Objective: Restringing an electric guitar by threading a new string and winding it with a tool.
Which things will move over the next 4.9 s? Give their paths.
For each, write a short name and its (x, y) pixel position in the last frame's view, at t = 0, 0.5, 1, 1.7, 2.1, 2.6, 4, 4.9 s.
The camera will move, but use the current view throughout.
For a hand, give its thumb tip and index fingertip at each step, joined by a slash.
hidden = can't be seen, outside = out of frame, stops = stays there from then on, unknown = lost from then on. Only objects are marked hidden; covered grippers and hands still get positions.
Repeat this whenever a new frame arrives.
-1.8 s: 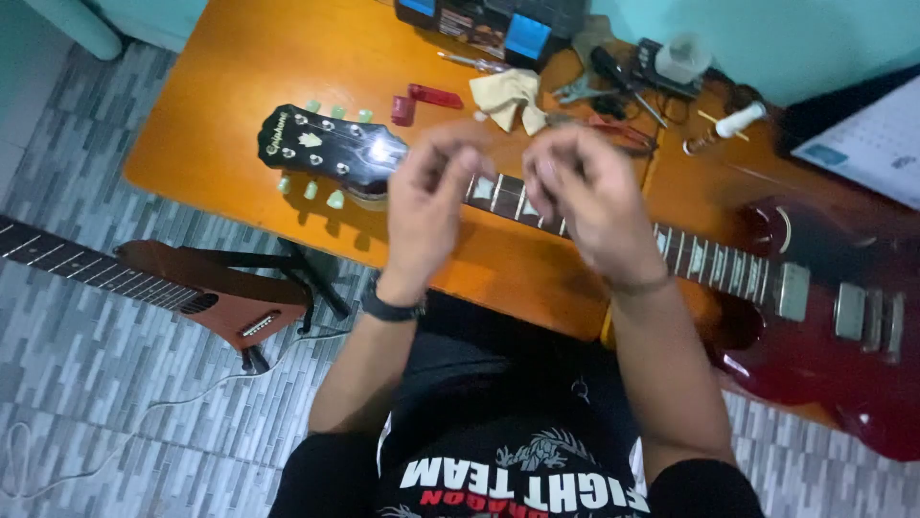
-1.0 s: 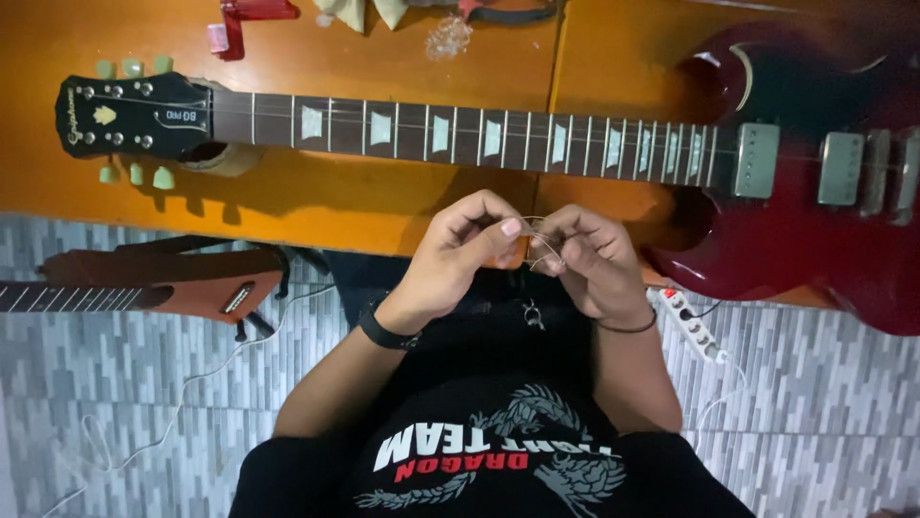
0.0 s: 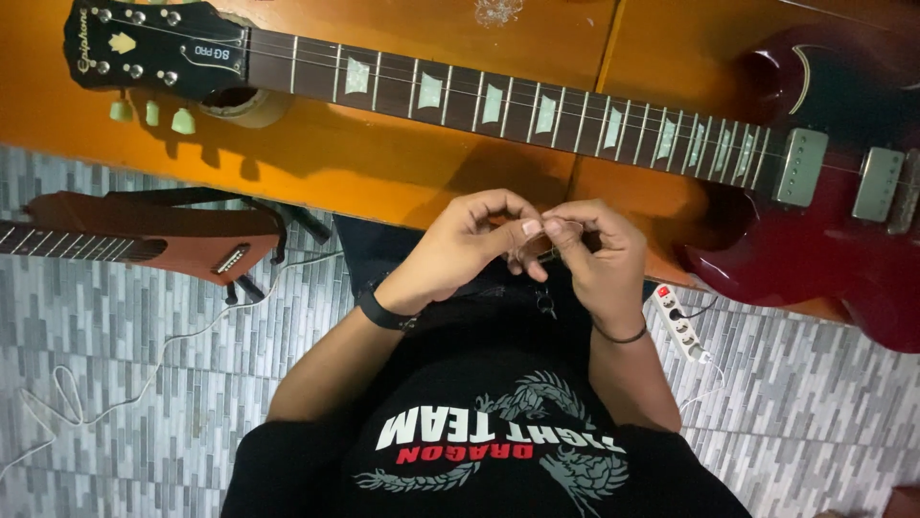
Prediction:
thin metal guitar string: (543, 245) (539, 229) (549, 216) (539, 230) (521, 231) (527, 232) (533, 202) (522, 226)
left hand: (538, 224)/(545, 222) (500, 191)/(511, 202) (523, 226)/(530, 226) (532, 247)/(535, 246) (507, 210)/(481, 224) (523, 251)/(537, 234) (522, 217)/(525, 199) (514, 211)/(517, 197)
right hand: (549, 217)/(549, 210) (572, 221)/(574, 208) (592, 221)/(583, 217) (567, 218)/(576, 222) (531, 242)/(540, 242) (539, 233)/(552, 226) (534, 233)/(544, 208) (536, 238)/(535, 223)

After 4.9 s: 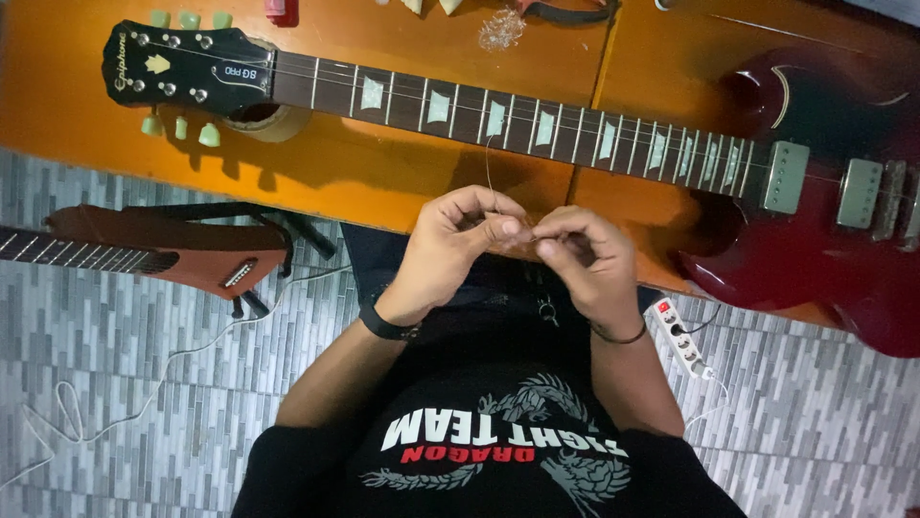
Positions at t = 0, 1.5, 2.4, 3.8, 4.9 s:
thin metal guitar string: (523, 233) (538, 246) (571, 234) (541, 303) (554, 272)
left hand: (516, 219)/(518, 207) (532, 232)/(547, 188) (540, 246)/(566, 213) (554, 311)/(559, 279) (514, 260)/(520, 245)
right hand: (537, 244)/(536, 231) (523, 273)/(546, 263) (586, 246)/(608, 189) (592, 296)/(572, 288) (629, 270)/(614, 253)

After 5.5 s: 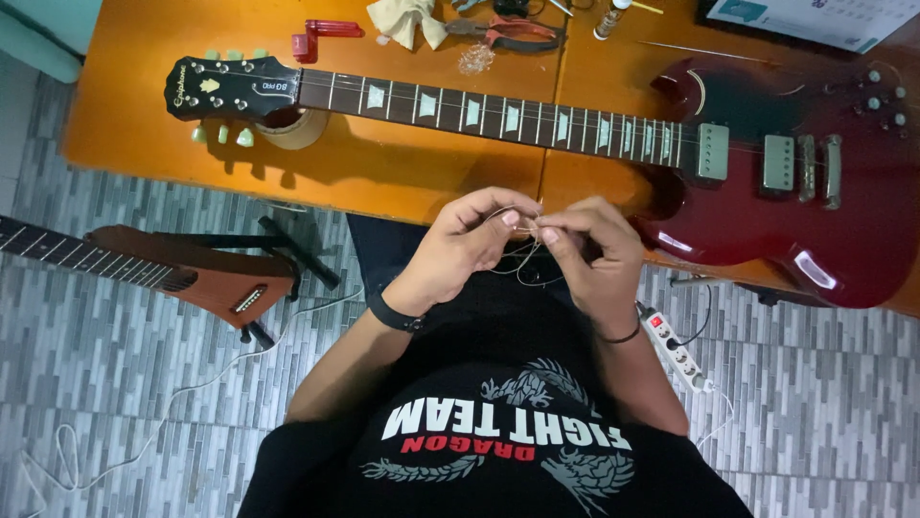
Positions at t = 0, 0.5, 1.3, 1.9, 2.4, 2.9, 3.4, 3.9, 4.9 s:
thin metal guitar string: (526, 245) (511, 267) (516, 246) (496, 180) (511, 225) (496, 185) (513, 225) (517, 188) (486, 220)
left hand: (513, 215)/(534, 205) (527, 226)/(536, 229) (512, 213)/(522, 205) (431, 257)/(440, 118) (504, 238)/(531, 191) (423, 188)/(445, 150) (508, 231)/(536, 196) (479, 199)/(489, 173) (464, 196)/(459, 174)
right hand: (541, 226)/(539, 218) (513, 255)/(511, 255) (530, 229)/(531, 222) (703, 189)/(713, 163) (520, 224)/(520, 220) (650, 195)/(608, 179) (501, 222)/(505, 215) (533, 203)/(529, 199) (527, 232)/(517, 227)

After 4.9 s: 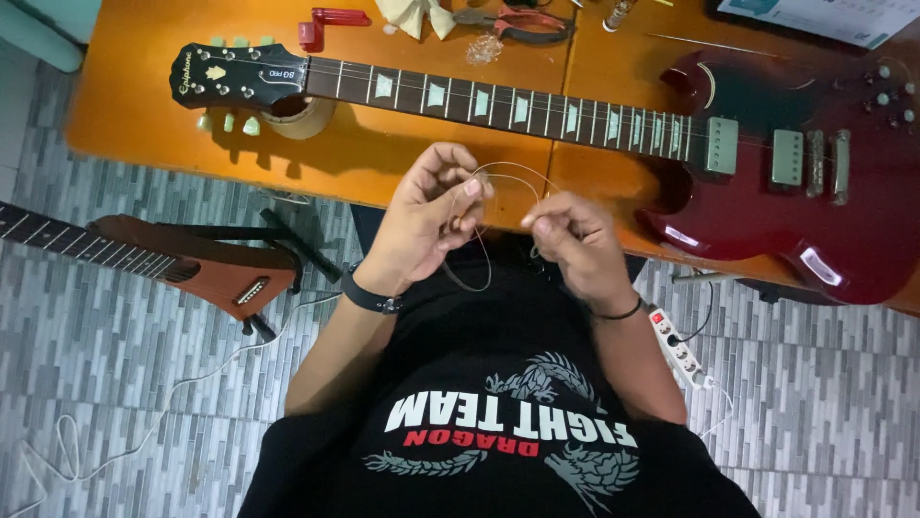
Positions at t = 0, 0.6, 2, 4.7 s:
thin metal guitar string: (496, 209) (492, 217) (477, 158) hidden
left hand: (474, 183)/(470, 161) (473, 190)/(483, 177) (264, 123)/(285, 132) (193, 129)/(188, 140)
right hand: (537, 222)/(527, 216) (573, 231)/(566, 241) (704, 179)/(649, 190) outside

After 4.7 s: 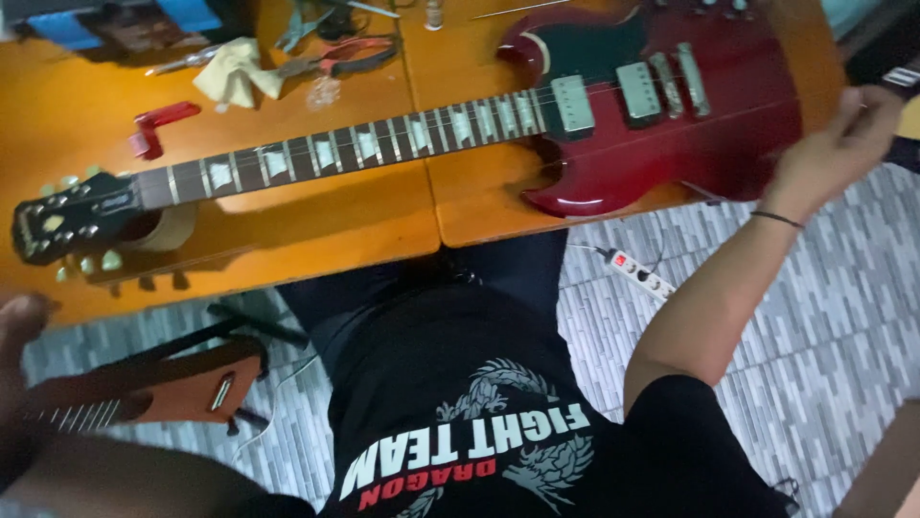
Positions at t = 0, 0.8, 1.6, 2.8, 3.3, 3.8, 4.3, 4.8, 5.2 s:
thin metal guitar string: hidden (576, 173) (808, 37) (732, 68) (709, 74) (740, 65) (740, 62) (733, 73) (729, 71)
left hand: (38, 292)/(43, 302) (552, 172)/(542, 150) (754, 32)/(758, 36) (714, 55)/(709, 68) (691, 60)/(695, 66) (727, 59)/(727, 67) (720, 60)/(727, 70) (730, 74)/(730, 68) (710, 66)/(719, 77)
right hand: (855, 94)/(846, 98) (526, 175)/(527, 130) unknown

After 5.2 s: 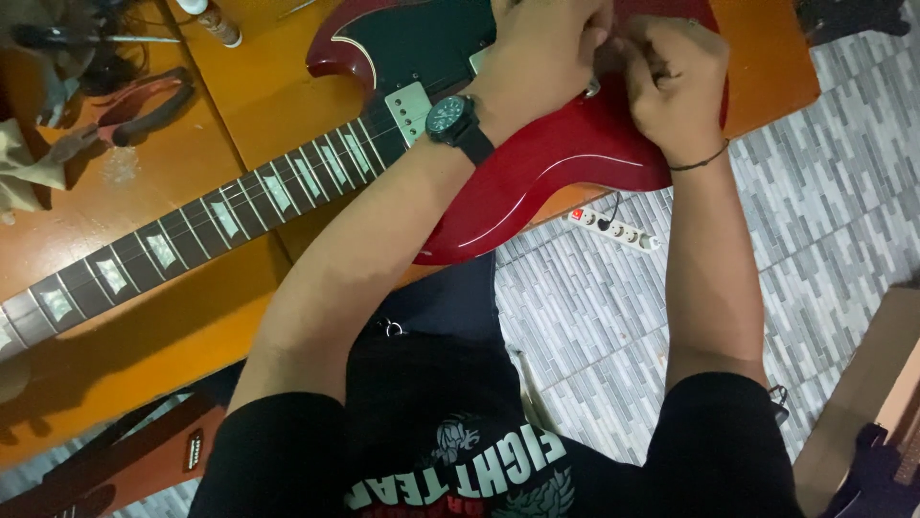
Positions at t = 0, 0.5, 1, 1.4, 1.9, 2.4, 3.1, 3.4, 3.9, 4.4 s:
thin metal guitar string: (612, 36) (644, 9) outside (587, 34) (566, 46) (567, 45) (582, 44) (580, 43) (591, 41) (562, 55)
left hand: (588, 32)/(602, 45) (628, 10)/(632, 4) (614, 5)/(615, 12) (525, 32)/(551, 32) (519, 43)/(532, 24) (531, 41)/(540, 48) (550, 43)/(555, 51) (567, 38)/(566, 29) (572, 41)/(573, 29) (532, 54)/(532, 59)
right hand: (627, 39)/(617, 52) (658, 6)/(653, 14) outside/(640, 12) (613, 23)/(643, 67) (606, 36)/(600, 58) (599, 42)/(597, 62) (604, 50)/(592, 57) (607, 48)/(591, 50) (604, 47)/(593, 56) (595, 46)/(581, 51)

